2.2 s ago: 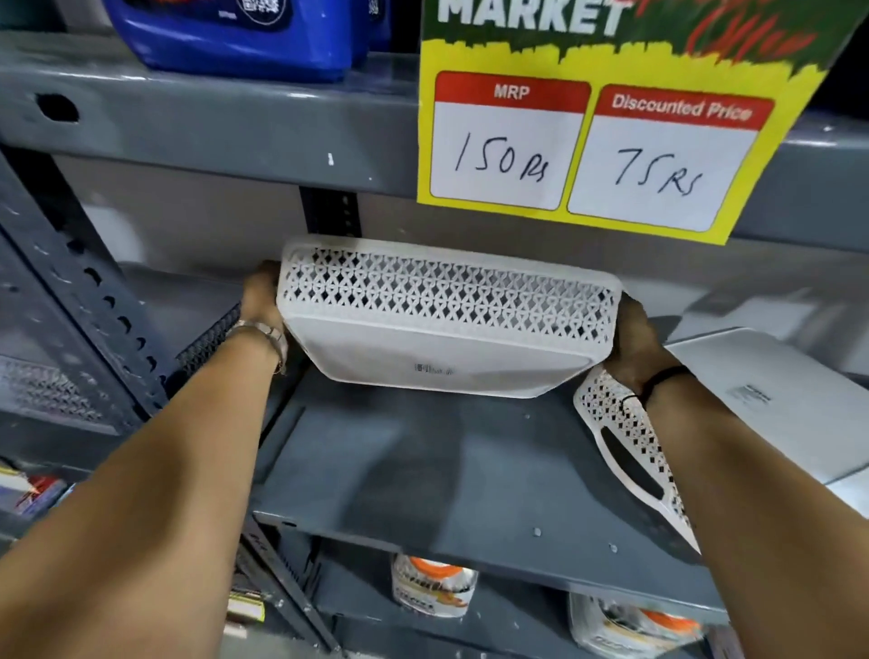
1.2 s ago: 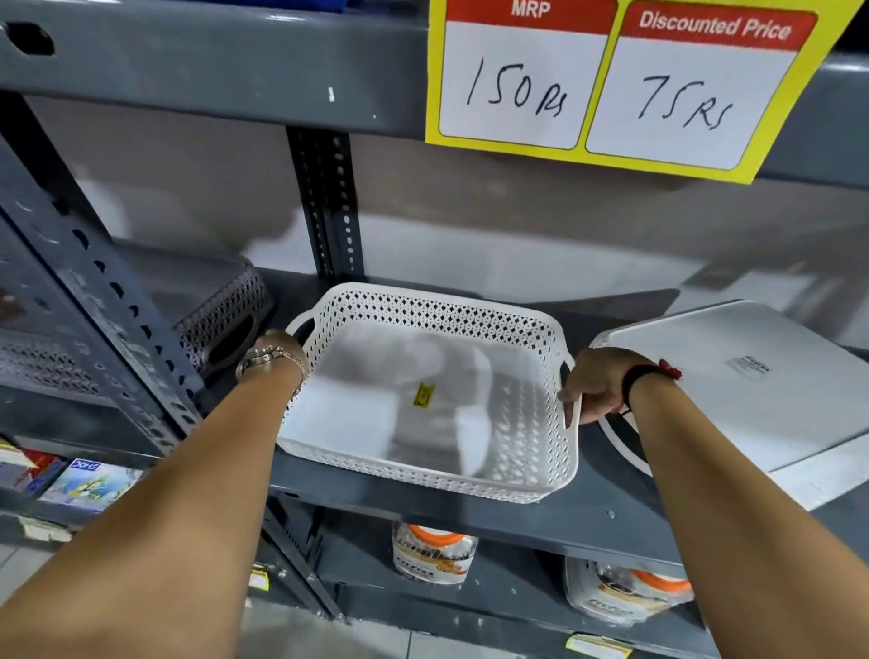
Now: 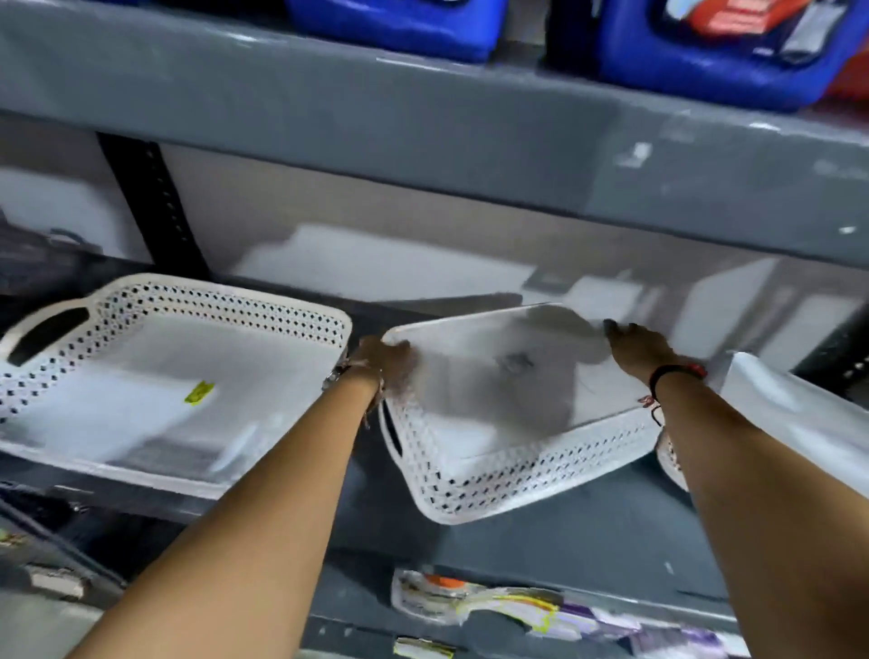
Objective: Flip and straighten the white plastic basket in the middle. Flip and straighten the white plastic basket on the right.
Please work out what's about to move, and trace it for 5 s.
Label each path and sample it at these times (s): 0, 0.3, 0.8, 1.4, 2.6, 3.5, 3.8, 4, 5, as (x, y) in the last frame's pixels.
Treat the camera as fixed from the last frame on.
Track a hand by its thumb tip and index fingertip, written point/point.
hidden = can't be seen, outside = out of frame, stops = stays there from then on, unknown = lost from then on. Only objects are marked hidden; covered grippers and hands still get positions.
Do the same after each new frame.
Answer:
white perforated plastic basket: (519, 401) (524, 401) (540, 319) (506, 417) (460, 430) stops
white perforated plastic basket: (794, 428) (794, 428) (794, 428) (794, 428) (811, 486) (775, 469) (825, 411) (818, 393) (800, 492)
left hand: (408, 341)/(385, 344) (416, 342)/(397, 373) (380, 225)/(390, 248) (385, 354)/(377, 383) (631, 366)/(601, 326) (738, 367)/(699, 368) (723, 316)/(706, 352) (698, 304)/(710, 344) (687, 437)/(639, 411)

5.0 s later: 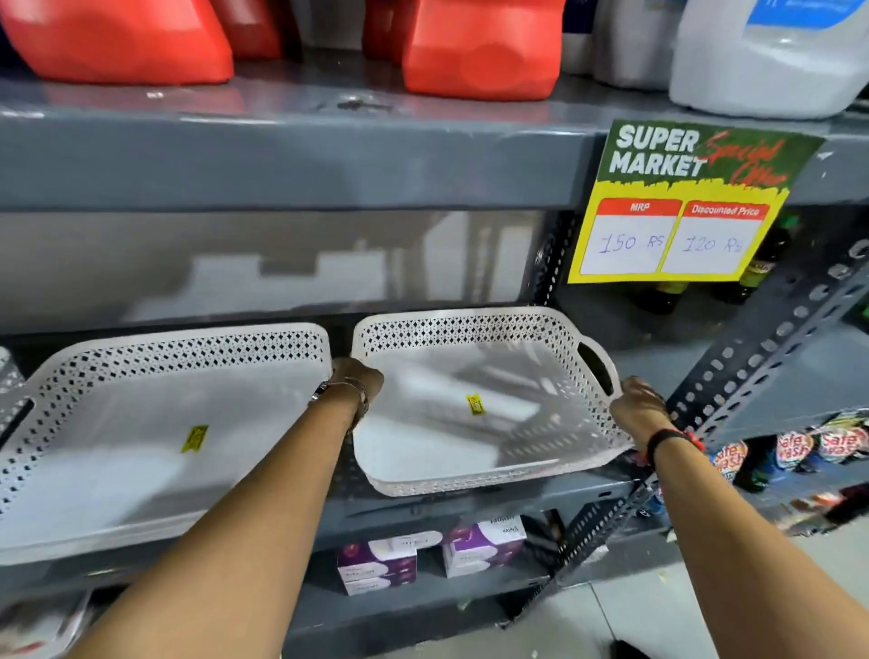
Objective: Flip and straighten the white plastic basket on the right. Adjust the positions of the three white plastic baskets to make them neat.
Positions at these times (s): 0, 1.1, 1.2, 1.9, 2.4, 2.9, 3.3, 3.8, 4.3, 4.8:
white perforated plastic basket: (176, 435) (180, 436) (177, 438) (238, 435) (237, 433) (240, 430) (239, 397) (234, 403) (226, 428) (223, 429)
white perforated plastic basket: (482, 399) (501, 407) (494, 408) (397, 403) (397, 403) (406, 402) (399, 368) (407, 377) (418, 409) (427, 407)
left hand: (362, 381)/(335, 370) (296, 358)/(268, 311) (240, 370)/(207, 319) (27, 421)/outside (21, 455)/(30, 418) (22, 447)/(19, 419) (37, 403)/(41, 378) (24, 417)/(26, 394) (4, 455)/outside (5, 451)/outside
right hand: (624, 408)/(620, 395) (435, 347)/(458, 337) (390, 350)/(422, 346) (294, 399)/(341, 400) (327, 418)/(331, 411) (333, 409)/(339, 393) (324, 378)/(328, 366) (321, 390)/(337, 375) (319, 416)/(335, 397) (315, 417)/(340, 389)

